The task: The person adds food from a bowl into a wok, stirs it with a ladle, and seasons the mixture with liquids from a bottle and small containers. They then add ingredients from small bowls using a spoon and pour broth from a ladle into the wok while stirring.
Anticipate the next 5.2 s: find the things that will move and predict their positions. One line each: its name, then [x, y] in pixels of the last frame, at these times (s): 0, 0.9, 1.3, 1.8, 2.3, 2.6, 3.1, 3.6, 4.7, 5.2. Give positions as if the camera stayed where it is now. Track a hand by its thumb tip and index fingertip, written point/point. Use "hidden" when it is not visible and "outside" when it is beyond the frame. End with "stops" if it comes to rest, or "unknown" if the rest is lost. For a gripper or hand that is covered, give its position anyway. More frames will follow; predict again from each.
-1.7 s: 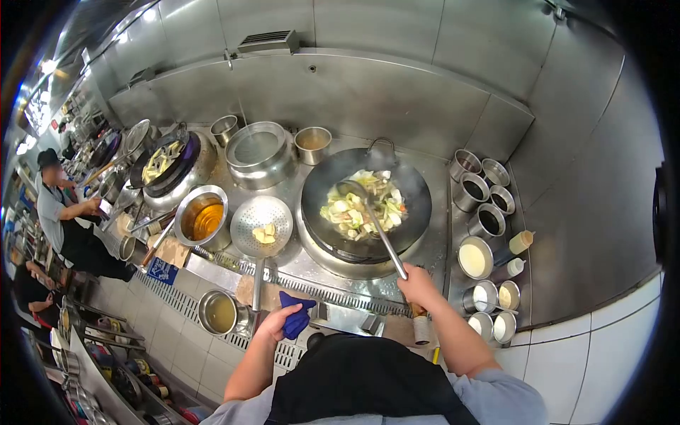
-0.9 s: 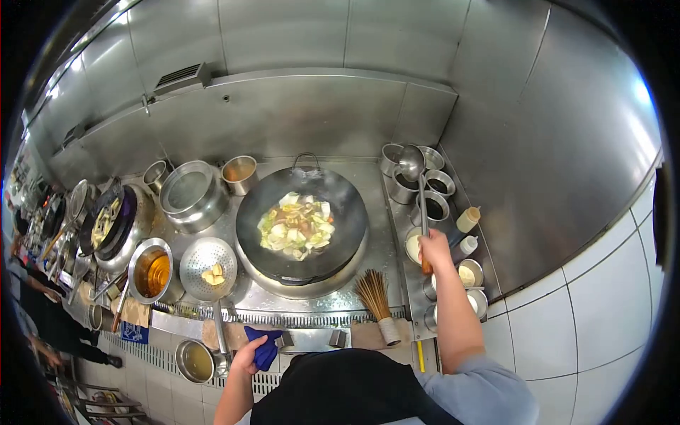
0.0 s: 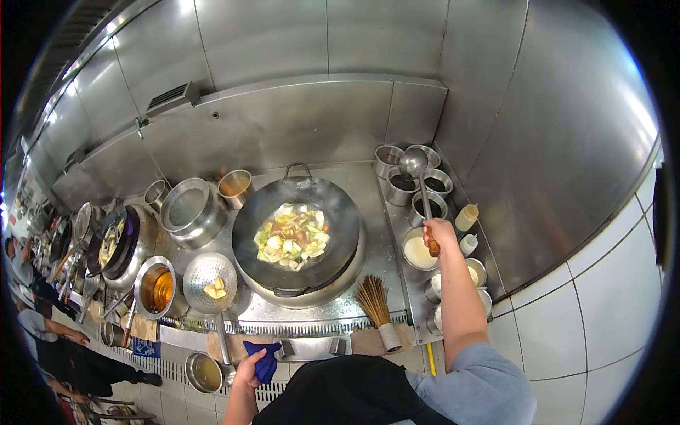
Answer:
long steel ladle with wooden grip: [424, 194] [362, 213] [383, 230] [445, 228] [450, 225] [447, 227] [450, 225] [450, 224] [317, 238] [295, 254]
blue cloth: [263, 359] [266, 360] [264, 356] [262, 352] [258, 354] [258, 345] [259, 341] [257, 341] [260, 345] [247, 349]
left hand: [263, 350]/[268, 348] [263, 350]/[268, 348] [265, 344]/[268, 342] [264, 338]/[271, 338] [260, 342]/[262, 339] [266, 343]/[257, 340] [268, 347]/[251, 340] [266, 351]/[245, 335] [254, 358]/[234, 341] [259, 354]/[251, 340]
right hand: [424, 222]/[426, 225] [389, 274]/[390, 274] [393, 289]/[394, 287] [440, 264]/[440, 266] [447, 262]/[447, 262] [443, 261]/[443, 264] [447, 260]/[449, 262] [450, 258]/[451, 260] [341, 289]/[339, 289] [331, 315]/[329, 305]

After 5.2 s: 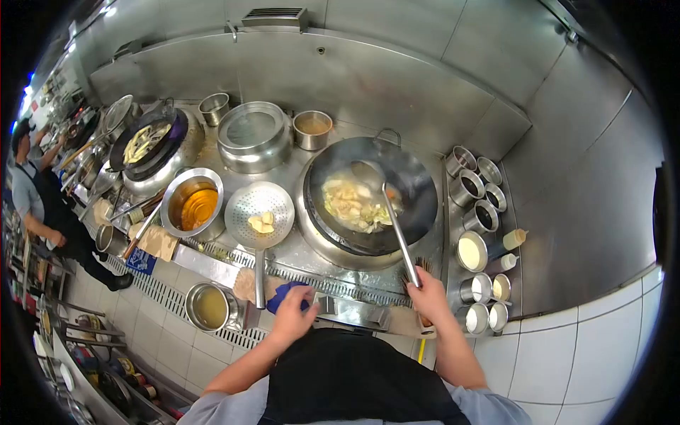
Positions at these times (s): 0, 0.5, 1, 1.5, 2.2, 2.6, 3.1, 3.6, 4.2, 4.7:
long steel ladle with wooden grip: [392, 215] [410, 203] [414, 229] [442, 306] [458, 309] [466, 306] [482, 307] [476, 309] [477, 314] [467, 316]
small metal seasoning spoon: hidden hidden [489, 296] [508, 298] [502, 297] [513, 301] [506, 319] [498, 324] [497, 322] [483, 323]
left hand: [316, 306]/[311, 289] [400, 264]/[399, 253] [381, 294]/[373, 294] [418, 331]/[413, 323] [441, 330]/[437, 317] [450, 320]/[445, 313] [468, 317]/[464, 308] [462, 320]/[461, 313] [463, 324]/[460, 316] [452, 330]/[447, 323]
right hand: [410, 283]/[408, 273] [413, 305]/[415, 293] [501, 296]/[498, 298] [513, 307]/[510, 304] [512, 307]/[507, 304] [524, 315]/[521, 311] [514, 327]/[510, 325] [509, 333]/[506, 330] [509, 329]/[503, 327] [500, 329]/[494, 328]

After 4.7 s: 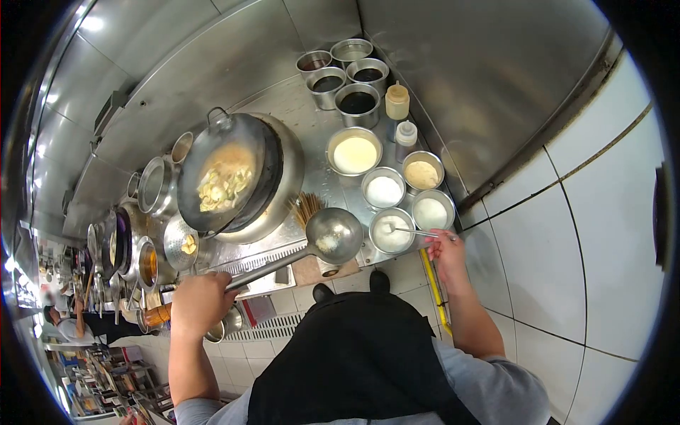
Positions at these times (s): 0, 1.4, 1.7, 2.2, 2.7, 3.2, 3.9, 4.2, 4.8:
long steel ladle with wooden grip: [283, 261] [226, 177] [223, 194] [237, 191] [263, 171] [280, 190] [195, 215] [194, 229] [196, 220]
sauce squeeze bottle with yellowish top: [396, 108] [396, 108] [396, 108] [396, 108] [395, 105] [322, 50] [163, 226] [159, 231] [156, 230]
left hand: [234, 292]/[221, 289] [248, 258]/[256, 249] [235, 289]/[241, 283] [239, 253]/[244, 243] [398, 116]/[386, 92] [328, 45]/[311, 31] [168, 241]/[158, 227] [162, 231]/[160, 222] [161, 230]/[156, 220]
right hand: [440, 231]/[431, 231] [272, 218]/[265, 194] [246, 230]/[249, 221] [268, 227]/[265, 214] [337, 232]/[323, 206] [330, 233]/[322, 208] [239, 253]/[240, 249] [232, 268]/[233, 263] [233, 260]/[235, 257]

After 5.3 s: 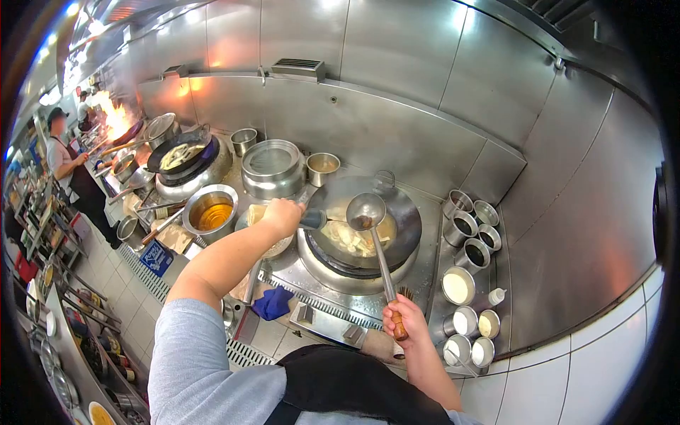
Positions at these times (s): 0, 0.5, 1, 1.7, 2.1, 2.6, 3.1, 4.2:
long steel ladle with wooden grip: [379, 252] [367, 246] [387, 252] [404, 247] [415, 266] [411, 253] [382, 247] [388, 245]
sauce squeeze bottle with yellowish top: [287, 217] [279, 227] [299, 226] [505, 242] [501, 271] stops
left hand: [293, 218]/[295, 212] [292, 233]/[278, 212] [312, 237]/[300, 215] [507, 255]/[505, 234] [502, 283]/[499, 269] [498, 276]/[492, 270] [256, 316]/[255, 320] [239, 296]/[244, 309]
right hand: [391, 302]/[392, 301] [375, 307]/[381, 286] [389, 288]/[395, 273] [420, 332]/[422, 310] [430, 336]/[428, 316] [439, 299]/[436, 281] [383, 285]/[379, 281] [433, 301]/[439, 284]

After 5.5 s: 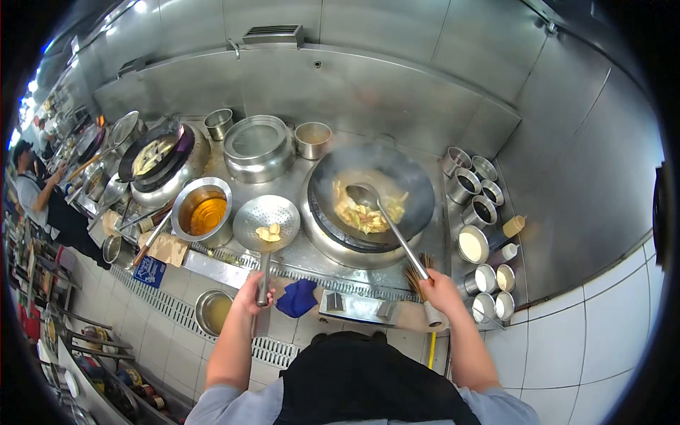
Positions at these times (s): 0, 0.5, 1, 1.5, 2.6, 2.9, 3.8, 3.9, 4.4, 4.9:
long steel ladle with wooden grip: [393, 227] [401, 224] [415, 227] [436, 228] [447, 203] [418, 203] [271, 147] [265, 150] [282, 150] [378, 167]
perforated steel strainer with handle: [267, 224] [269, 219] [265, 206] [265, 201] [293, 170] [269, 214] stops
pale yellow food slices: [269, 233] [270, 228] [265, 215] [264, 210] hidden hidden hidden hidden hidden hidden
left hand: [259, 268]/[270, 280] [272, 281]/[272, 280] [265, 287]/[263, 281] [272, 285]/[269, 280] [307, 270]/[291, 259] [278, 276]/[276, 277] [263, 335]/[258, 326] [255, 342]/[250, 335] [282, 319]/[276, 307] [313, 299]/[299, 290]
right hand: [422, 282]/[424, 273] [421, 283]/[426, 271] [422, 269]/[429, 259] [450, 287]/[452, 277] [458, 258]/[459, 244] [434, 257]/[437, 244] [279, 168]/[280, 170] [270, 164]/[273, 165] [298, 155]/[297, 159] [400, 226]/[403, 203]

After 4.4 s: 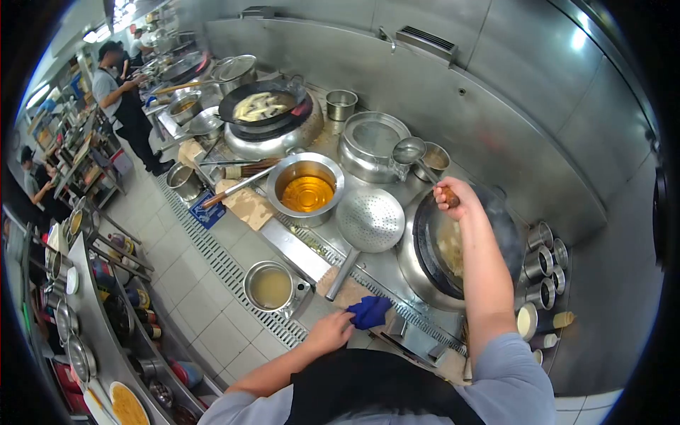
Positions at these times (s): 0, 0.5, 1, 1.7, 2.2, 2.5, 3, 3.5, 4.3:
long steel ladle with wooden grip: [427, 171] [500, 226] [489, 269] [490, 280] stops
blue cloth: [369, 311] [381, 305] [388, 344] outside outside outside outside outside [349, 423]
left hand: [351, 327]/[350, 314] [381, 317]/[372, 303] [392, 341]/[390, 325] outside outside outside outside outside outside/[322, 415]
right hand: [439, 183]/[436, 186] [496, 288]/[506, 269] [469, 334]/[484, 307] outside outside outside outside outside [377, 410]/[362, 411]

